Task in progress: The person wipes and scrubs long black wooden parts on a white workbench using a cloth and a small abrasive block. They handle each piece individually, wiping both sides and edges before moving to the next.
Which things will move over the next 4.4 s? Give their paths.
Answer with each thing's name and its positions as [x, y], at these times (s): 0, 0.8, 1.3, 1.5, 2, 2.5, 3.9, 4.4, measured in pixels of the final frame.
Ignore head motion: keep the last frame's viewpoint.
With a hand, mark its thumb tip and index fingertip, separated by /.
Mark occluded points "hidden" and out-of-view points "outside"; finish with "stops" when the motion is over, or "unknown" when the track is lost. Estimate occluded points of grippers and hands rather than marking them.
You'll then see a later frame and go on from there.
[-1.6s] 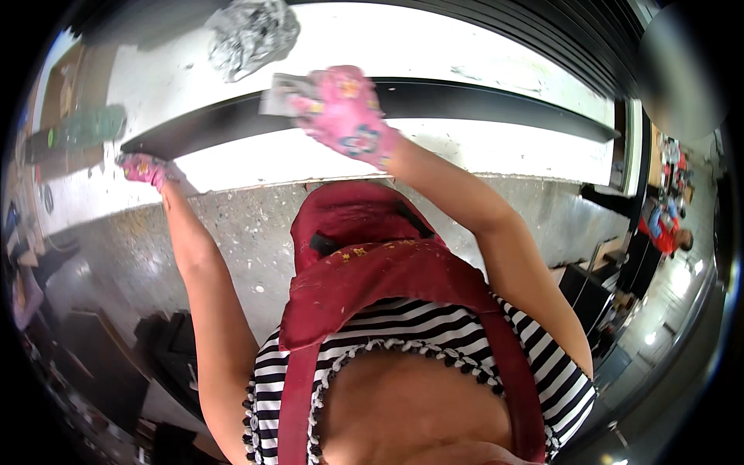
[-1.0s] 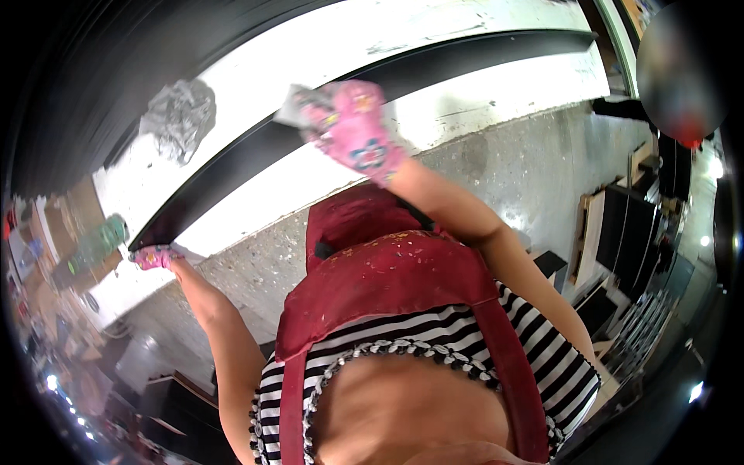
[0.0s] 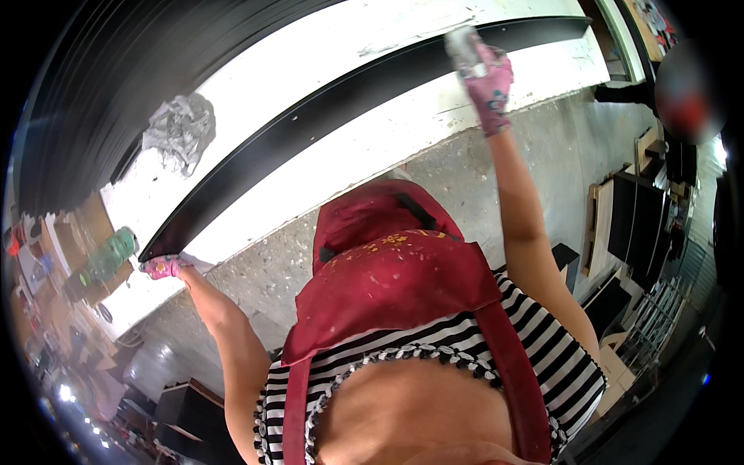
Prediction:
long black wooden plank: [303, 126] [271, 149] [292, 129] [306, 120] [316, 105] [357, 87] [428, 76] [435, 65]
small gray abrasive block: [463, 48] [268, 146] [292, 124] [204, 188] [138, 255] [251, 141] [340, 57] [420, 77]
left hand: [148, 260]/[155, 254] [150, 260]/[152, 257] [148, 252]/[154, 245] [147, 256]/[158, 251] [156, 249]/[160, 235] [158, 255]/[152, 258] [207, 224]/[178, 194] [262, 165]/[259, 143]
right hand: [448, 63]/[462, 37] [286, 157]/[286, 134] [313, 137]/[291, 114] [226, 193]/[204, 182] [149, 252]/[141, 249] [276, 156]/[260, 140] [335, 82]/[349, 34] [410, 99]/[427, 63]

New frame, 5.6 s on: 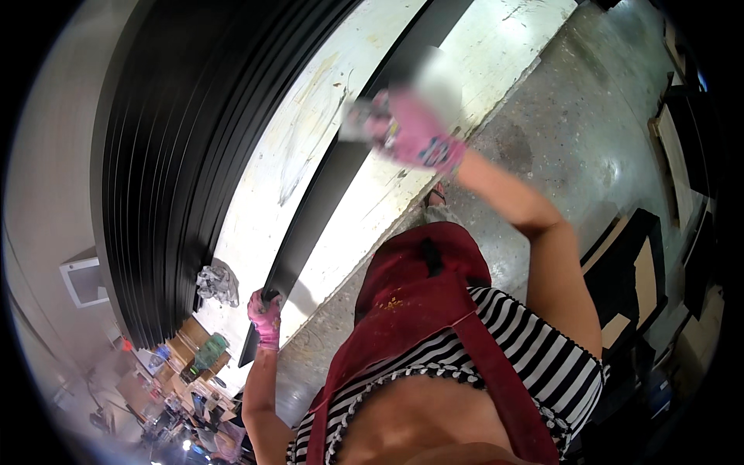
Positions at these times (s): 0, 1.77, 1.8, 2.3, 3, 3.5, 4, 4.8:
long black wooden plank: [335, 172] [360, 126] [363, 125] [364, 125] [344, 164] [337, 180] [324, 210] [322, 220]
small gray abrasive block: [363, 122] hidden hidden [398, 58] [411, 44] [354, 138] [322, 214] [323, 212]
left hand: [279, 296]/[267, 291] [278, 305]/[266, 300] [279, 305]/[266, 299] [278, 302]/[268, 297] [283, 295]/[276, 297] [285, 293]/[275, 290] [288, 286]/[278, 283] [292, 279]/[279, 275]
right hand: [378, 129]/[368, 109] outside outside [407, 74]/[401, 40] [419, 58]/[417, 29] [366, 162]/[351, 131] [338, 221]/[320, 199] [335, 224]/[319, 207]

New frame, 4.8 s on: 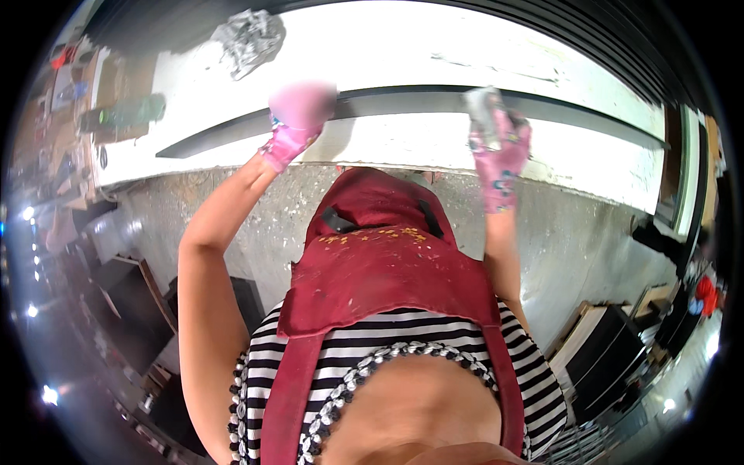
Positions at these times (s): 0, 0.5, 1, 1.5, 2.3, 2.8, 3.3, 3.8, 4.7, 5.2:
long black wooden plank: [401, 100] [429, 98] [423, 103] [377, 105] [396, 83] [375, 86] [383, 88] [538, 107] stops
small gray abrasive block: [485, 109] [370, 110] [383, 40] [377, 29] stops
crumpled gray-white cloth: [248, 42] [248, 42] [248, 42] [248, 42] outside [503, 79] [480, 76] [389, 72] [208, 110] [386, 76]
left hand: [325, 111]/[317, 95] [325, 103]/[325, 94] [324, 120]/[321, 103] [354, 101]/[355, 98] [364, 77]/[368, 64] [348, 89]/[362, 62] [198, 131]/[184, 132] [199, 129]/[183, 125] [205, 124]/[183, 129] [226, 104]/[206, 92]
right hand: [469, 125]/[485, 103] [372, 138]/[372, 99] [389, 65]/[392, 28] [374, 5]/outside [422, 3]/outside [508, 83]/[516, 53] [493, 78]/[485, 56] [404, 66]/[392, 52] [222, 97]/[212, 96] [406, 91]/[400, 66]

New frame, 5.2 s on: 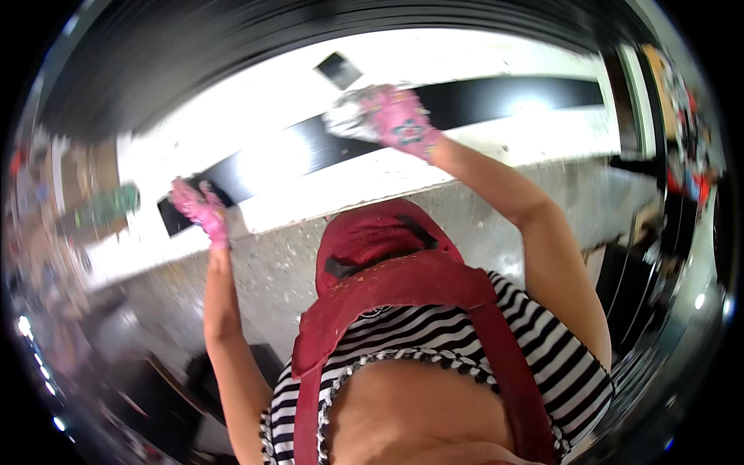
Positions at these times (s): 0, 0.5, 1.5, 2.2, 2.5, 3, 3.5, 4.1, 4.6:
long black wooden plank: [372, 126] [372, 126] [372, 126] [372, 126] [372, 126] [372, 126] [372, 126] [481, 91] [476, 107]
crumpled gray-white cloth: [355, 116] [437, 93] [586, 80] [361, 147] [549, 120] [361, 162] [514, 119] [417, 199] [413, 185]
left hand: [203, 183]/[180, 177] [283, 143]/[263, 121] [276, 146]/[260, 125] [276, 139]/[256, 119] [277, 136]/[257, 115] [276, 137]/[265, 116] [304, 181]/[300, 121] [301, 180]/[306, 121] [308, 217]/[308, 159]
right hand: [376, 125]/[364, 103] [449, 102]/[444, 88] [588, 83]/[593, 82] [359, 153]/[354, 130] [541, 106]/[542, 98] [365, 166]/[354, 145] [517, 134]/[526, 119] [429, 205]/[421, 185] [433, 191]/[420, 173]

